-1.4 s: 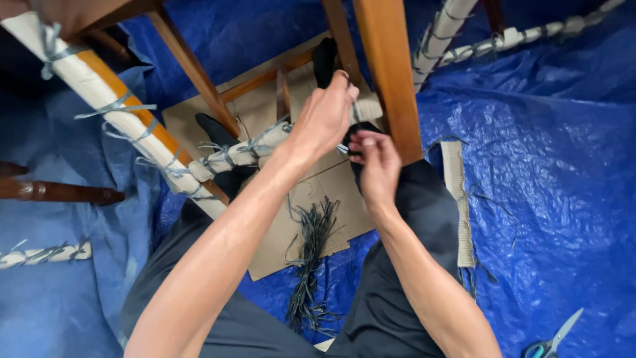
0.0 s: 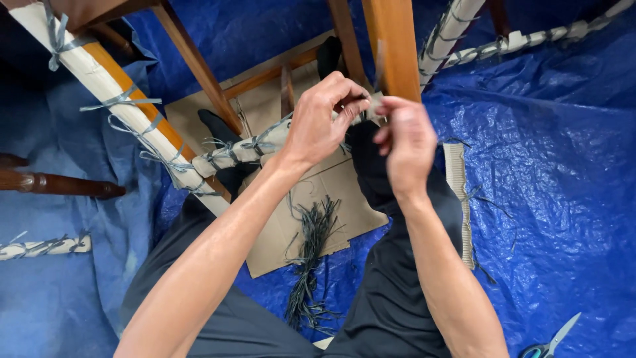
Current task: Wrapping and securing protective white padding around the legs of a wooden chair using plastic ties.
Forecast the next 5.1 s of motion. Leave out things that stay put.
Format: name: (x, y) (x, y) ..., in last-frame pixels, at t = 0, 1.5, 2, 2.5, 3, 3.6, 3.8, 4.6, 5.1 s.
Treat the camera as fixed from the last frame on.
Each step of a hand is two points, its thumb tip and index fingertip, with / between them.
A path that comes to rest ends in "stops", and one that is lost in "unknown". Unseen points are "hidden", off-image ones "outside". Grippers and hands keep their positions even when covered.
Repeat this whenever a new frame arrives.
grey plastic tie: (376, 99) (366, 98) (359, 100) (353, 105) (355, 94) (350, 96) (350, 93) (349, 104) (351, 103)
left hand: (365, 104)/(361, 97) (365, 92)/(351, 110) (361, 90)/(357, 95) (346, 61)/(343, 70) (355, 101)/(345, 102) (341, 122)/(342, 118) (344, 127)/(340, 122) (346, 91)/(337, 90) (340, 115)/(337, 116)
right hand: (399, 109)/(383, 104) (369, 102)/(372, 99) (366, 104)/(369, 100) (366, 135)/(367, 136) (360, 93)/(361, 88) (356, 88)/(359, 89) (359, 86)/(362, 86) (352, 108)/(350, 99) (351, 101)/(356, 99)

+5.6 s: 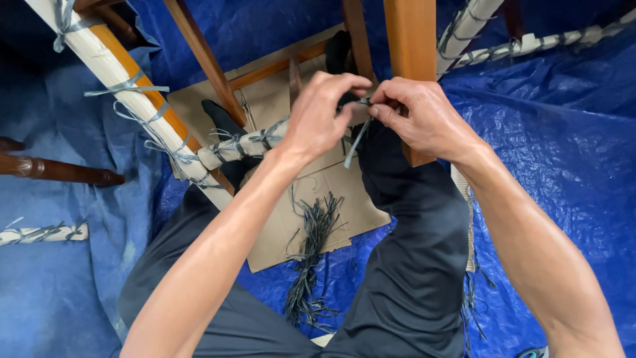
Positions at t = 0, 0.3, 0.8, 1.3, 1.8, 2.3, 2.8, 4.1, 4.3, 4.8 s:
grey plastic tie: (365, 107) (367, 108) (369, 94) (370, 99) (370, 106) (372, 112) stops
bundle of grey plastic ties: (310, 253) (310, 253) (310, 253) (310, 253) (310, 253) (310, 253) (310, 253) (310, 253) (313, 225) (326, 225)
left hand: (352, 105)/(363, 82) (365, 112)/(374, 86) (363, 94)/(368, 80) (366, 95)/(359, 93) (352, 90)/(346, 86) (270, 272)/(283, 272) (295, 287)/(309, 286) (316, 262)/(321, 253) (312, 240)/(308, 230) (325, 239)/(328, 233)
right hand: (374, 110)/(376, 104) (376, 114)/(378, 104) (376, 94)/(381, 91) (376, 95)/(379, 91) (393, 136)/(396, 131) (420, 204)/(415, 198) (427, 307)/(437, 305) (361, 132)/(369, 133) (356, 149)/(363, 145) (327, 200)/(331, 193)

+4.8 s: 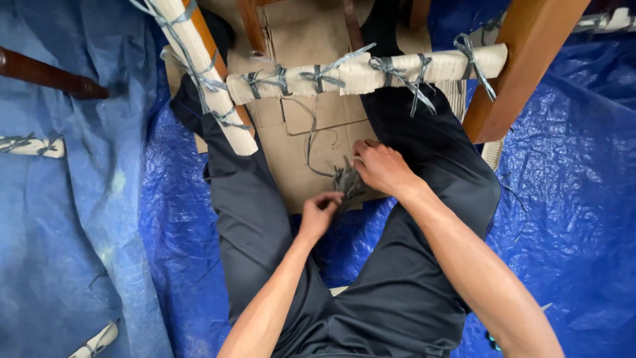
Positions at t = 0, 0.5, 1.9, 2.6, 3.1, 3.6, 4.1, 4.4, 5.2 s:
bundle of grey plastic ties: (345, 189) (302, 199) (310, 195) (310, 195) (308, 196) (310, 194) (310, 194) (313, 193) (305, 184)
grey plastic tie: hidden hidden hidden (290, 178) (284, 176) (287, 178) (286, 179) (279, 181) (262, 198)
left hand: (335, 202)/(338, 196) (285, 186)/(292, 181) (298, 170)/(298, 170) (292, 183)/(292, 176) (286, 181)/(294, 174) (287, 180)/(293, 173) (286, 180)/(290, 174) (267, 175)/(274, 175) (237, 187)/(244, 182)
right hand: (355, 163)/(360, 155) (352, 166)/(351, 160) (310, 212)/(311, 206) (309, 210)/(315, 210) (311, 209)/(316, 210) (312, 208)/(315, 208) (313, 207)/(316, 210) (317, 205)/(321, 209) (299, 194)/(295, 201)

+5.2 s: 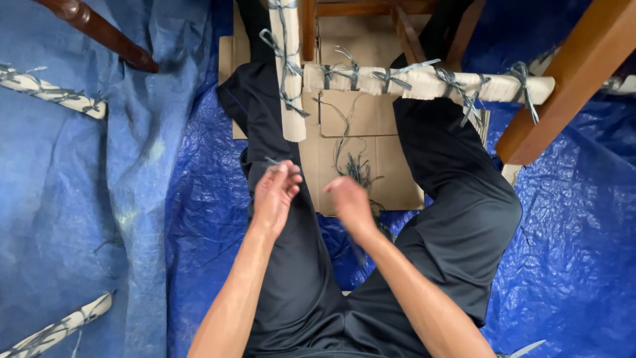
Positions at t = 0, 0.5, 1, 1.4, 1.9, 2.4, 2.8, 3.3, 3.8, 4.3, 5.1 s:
grey plastic tie: (301, 182) (298, 107) (295, 110) (294, 133) (289, 144) (287, 135) (297, 136) (296, 134) (292, 127) (297, 129) (300, 128)
left hand: (281, 167)/(288, 165) (280, 101)/(296, 102) (265, 106)/(273, 103) (279, 134)/(274, 127) (294, 149)/(290, 140) (276, 128)/(283, 120) (293, 123)/(288, 127) (292, 126)/(292, 137) (284, 125)/(289, 127) (264, 116)/(267, 121) (289, 126)/(285, 123)
right hand: (336, 185)/(329, 191) (322, 110)/(316, 109) (327, 122)/(324, 116) (319, 136)/(309, 125) (296, 129)/(290, 118) (296, 140)/(290, 132) (304, 138)/(299, 129) (303, 141)/(300, 133) (299, 135)/(300, 128) (318, 132)/(321, 129) (313, 126)/(312, 134)

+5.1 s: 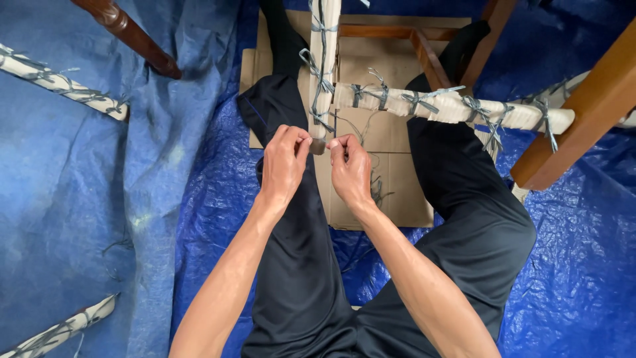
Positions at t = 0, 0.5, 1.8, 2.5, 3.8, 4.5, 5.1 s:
grey plastic tie: (319, 141) (313, 150) (314, 145) (314, 150) (306, 154) stops
left hand: (310, 139)/(306, 136) (308, 140)/(311, 145) (312, 145)/(306, 141) (300, 135)/(298, 135) (291, 183)/(303, 184) (297, 187)/(308, 187) (306, 193)/(312, 193)
right hand: (332, 141)/(330, 148) (315, 157)/(309, 161) (319, 141)/(313, 153) (329, 151)/(324, 158) (329, 225)/(327, 225) stops

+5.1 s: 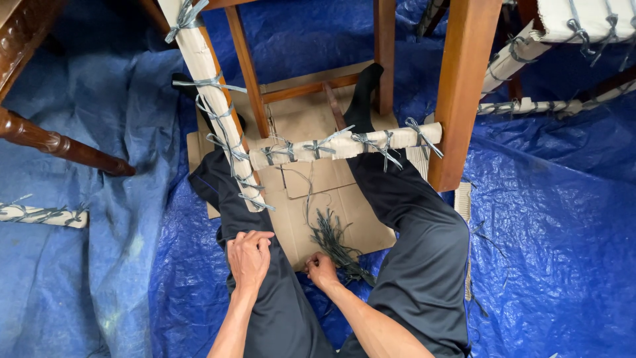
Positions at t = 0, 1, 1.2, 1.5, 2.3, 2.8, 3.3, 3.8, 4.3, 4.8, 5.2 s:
left hand: (264, 237)/(270, 235) (264, 238)/(270, 235) (264, 238)/(270, 234) (265, 238)/(270, 235) (264, 239)/(270, 233) (264, 239)/(270, 232) (264, 238)/(270, 232) (266, 237)/(271, 231) (268, 236)/(274, 230) (273, 230)/(278, 225) (283, 229)/(286, 226)
right hand: (308, 260)/(307, 262) (308, 261)/(306, 263) (308, 262)/(306, 263) (307, 261)/(306, 262) (307, 261)/(305, 263) (308, 261)/(306, 262) (307, 260)/(306, 262) (308, 259)/(306, 261) (299, 252)/(296, 252) (443, 266)/(438, 262) (448, 260)/(461, 254)

